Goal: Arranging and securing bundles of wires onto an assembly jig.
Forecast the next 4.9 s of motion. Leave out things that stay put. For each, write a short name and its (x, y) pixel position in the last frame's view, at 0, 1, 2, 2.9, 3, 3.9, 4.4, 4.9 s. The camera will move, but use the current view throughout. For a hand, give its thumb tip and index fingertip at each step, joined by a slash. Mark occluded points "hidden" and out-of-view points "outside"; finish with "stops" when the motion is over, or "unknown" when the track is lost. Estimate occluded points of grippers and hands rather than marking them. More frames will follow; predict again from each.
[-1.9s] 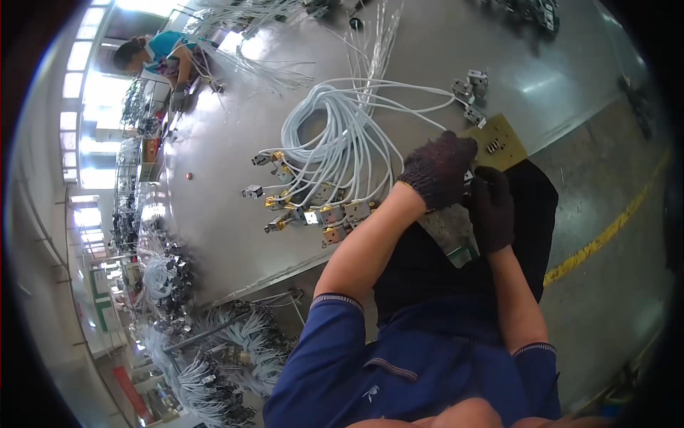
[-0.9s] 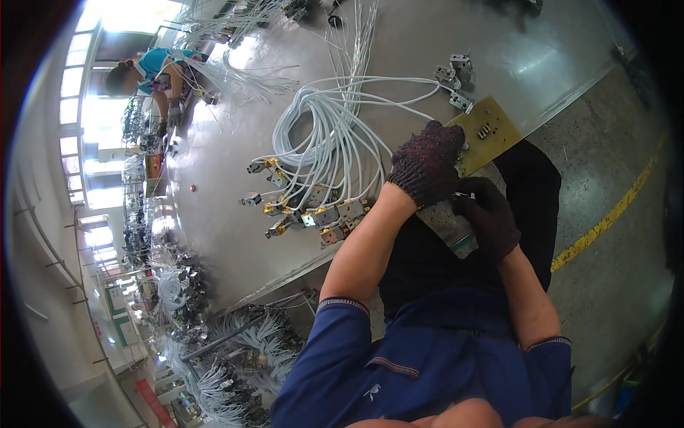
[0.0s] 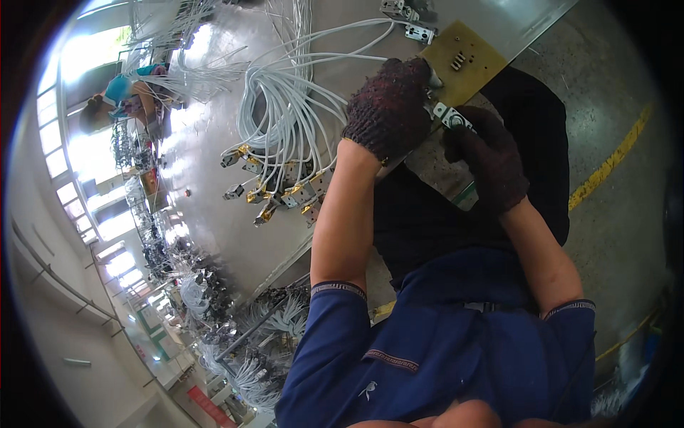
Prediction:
small metal adjusting tool: (451, 117) (442, 111) (441, 117) (439, 114) (440, 116) (456, 68) (464, 43) hidden
metal thermostat with white lead: (431, 98) (430, 93) (431, 95) (430, 95) (431, 95) (439, 37) (442, 8) (442, 8)
metal thermostat with white lead: hidden hidden hidden hidden hidden hidden (373, 131) (395, 98)
left hand: (424, 110)/(423, 80) (425, 109)/(426, 84) (427, 109)/(426, 83) (429, 116)/(426, 85) (429, 116)/(426, 84) (442, 96)/(423, 57) (378, 160)/(356, 130) (407, 127)/(384, 103)
right hand: (458, 128)/(451, 119) (453, 122)/(440, 114) (430, 149)/(423, 126) (431, 151)/(430, 118) (434, 148)/(432, 120) (433, 143)/(432, 132) (466, 51)/(454, 38) (487, 154)/(479, 148)

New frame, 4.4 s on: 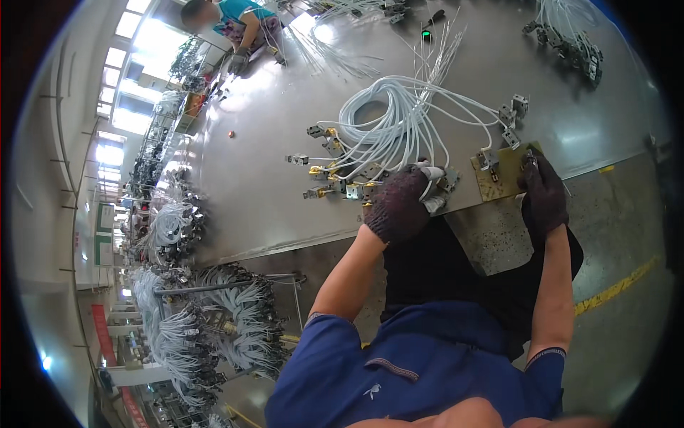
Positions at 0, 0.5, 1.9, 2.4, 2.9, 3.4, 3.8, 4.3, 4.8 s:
small metal adjusting tool: (531, 157) hidden hidden hidden (520, 199) (510, 220) (503, 233) stops
metal thermostat with white lead: (449, 180) (469, 168) (491, 182) (492, 183) (486, 185) stops
left hand: (440, 202)/(438, 172) (466, 192)/(459, 168) (491, 197)/(490, 174) (492, 197)/(494, 171) (480, 195)/(483, 176) (474, 195)/(484, 170) (474, 194)/(483, 170) (475, 185)/(488, 180) (485, 184)/(485, 176)
right hand: (531, 163)/(526, 152) (498, 247)/(493, 240) (534, 142)/(532, 133) (540, 155)/(531, 143) (526, 212)/(522, 201) (498, 245)/(501, 241) (495, 242)/(499, 237) (493, 240)/(498, 236) (497, 234)/(497, 235)

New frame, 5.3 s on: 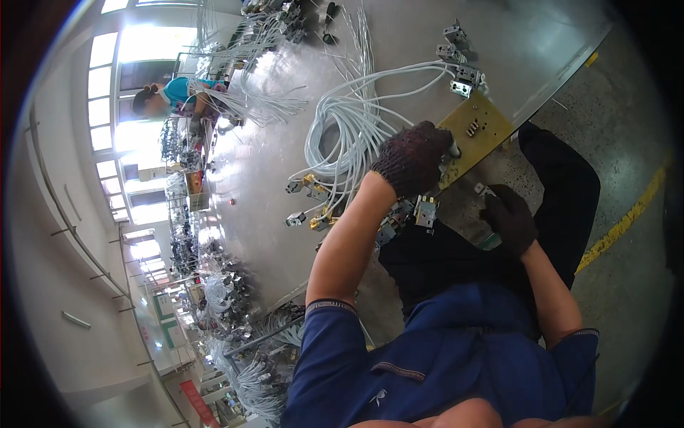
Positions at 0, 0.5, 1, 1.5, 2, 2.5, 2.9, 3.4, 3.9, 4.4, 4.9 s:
small metal adjusting tool: (484, 190) (462, 172) (460, 169) (458, 171) (452, 175) (460, 171) (458, 168) hidden hidden hidden hidden
metal thermostat with white lead: (445, 163) (451, 161) (451, 158) (452, 159) (453, 159) (456, 156) (456, 155) (458, 160) hidden hidden hidden
left hand: (434, 171)/(444, 150) (439, 162)/(444, 141) (440, 162)/(446, 140) (440, 166)/(447, 140) (448, 179)/(447, 140) (442, 166)/(448, 140) (441, 164)/(448, 141) (442, 173)/(449, 144) (452, 167)/(454, 141) stops
right hand: (489, 196)/(484, 192) (462, 177)/(457, 170) (458, 174)/(451, 175) (451, 179)/(448, 181) (450, 189)/(443, 179) (454, 182)/(452, 180) (454, 185)/(451, 168) (457, 171)/(448, 161) (453, 180)/(452, 161) (461, 174)/(459, 158) (456, 177)/(454, 159)

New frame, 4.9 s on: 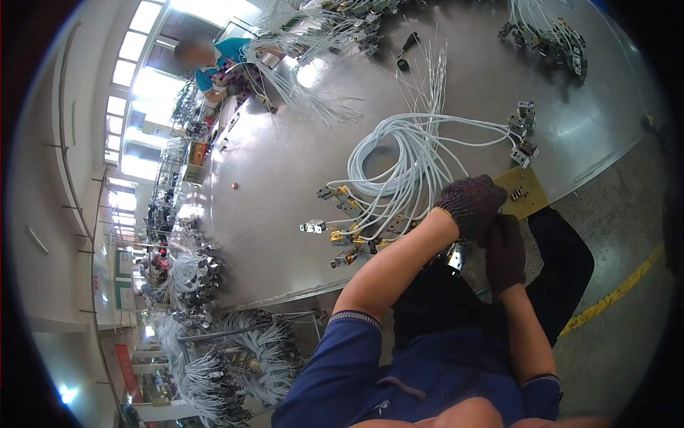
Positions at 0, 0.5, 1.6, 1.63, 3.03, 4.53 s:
small metal adjusting tool: hidden (490, 228) (490, 225) (490, 225) (502, 244) (494, 253)
metal thermostat with white lead: hidden (488, 211) (484, 210) (484, 210) (483, 166) (483, 166)
metal thermostat with white lead: (455, 259) (455, 259) (455, 259) (455, 259) (467, 236) (472, 208)
left hand: (485, 222)/(494, 200) (478, 229)/(487, 200) (475, 222)/(484, 197) (475, 222)/(484, 197) (468, 245)/(473, 214) (465, 221)/(479, 200)
right hand: (487, 230)/(489, 214) (484, 226)/(492, 216) (491, 216)/(479, 218) (491, 216)/(479, 218) (503, 250)/(503, 237) (493, 256)/(493, 246)

